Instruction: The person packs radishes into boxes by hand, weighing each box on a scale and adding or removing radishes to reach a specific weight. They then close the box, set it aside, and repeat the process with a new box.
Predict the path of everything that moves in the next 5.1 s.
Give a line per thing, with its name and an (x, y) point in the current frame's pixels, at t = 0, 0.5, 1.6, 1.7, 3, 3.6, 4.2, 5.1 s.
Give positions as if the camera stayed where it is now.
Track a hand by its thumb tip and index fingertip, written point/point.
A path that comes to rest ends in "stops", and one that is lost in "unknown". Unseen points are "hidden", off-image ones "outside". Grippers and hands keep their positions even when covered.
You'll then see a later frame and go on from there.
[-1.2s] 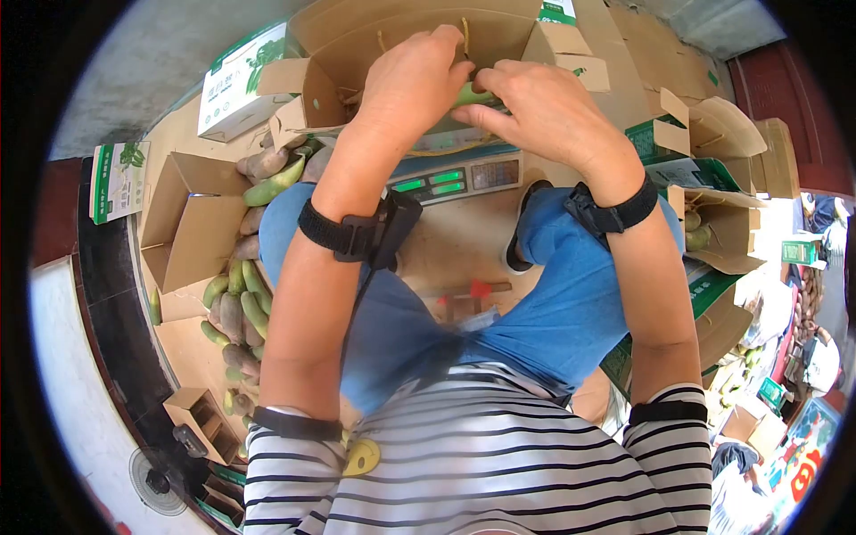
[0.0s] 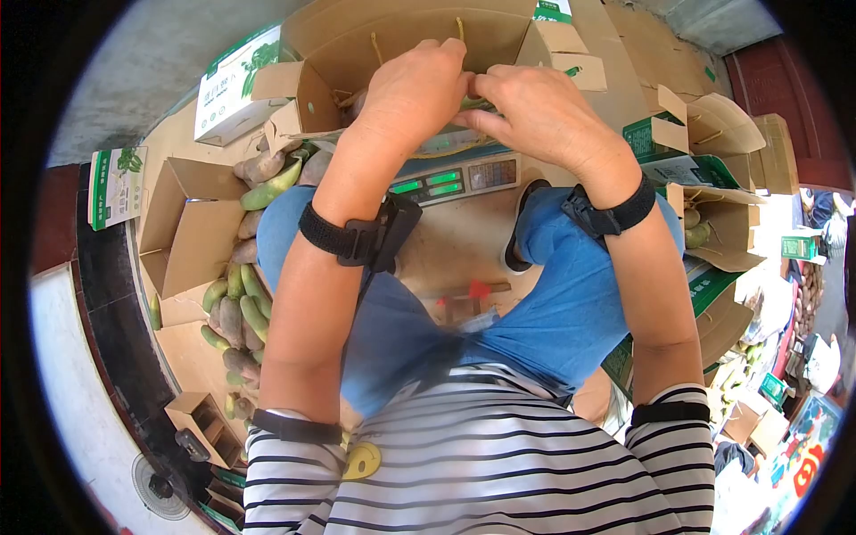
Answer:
long green radish: (479, 91) (473, 92) (466, 106) (463, 107) (469, 106) (506, 83) (499, 73) (501, 73)
left hand: (463, 75)/(447, 66) (459, 54)/(448, 25) (459, 118)/(466, 94) (459, 119)/(465, 96) (464, 120)/(465, 97) (464, 123)/(462, 100) (461, 125)/(455, 100) (456, 126)/(455, 95)
right hand: (461, 119)/(486, 98) (467, 120)/(487, 92) (484, 112)/(483, 111) (483, 113)/(480, 114) (484, 113)/(484, 110) (494, 110)/(491, 108) (495, 107)/(493, 107) (498, 104)/(497, 103)

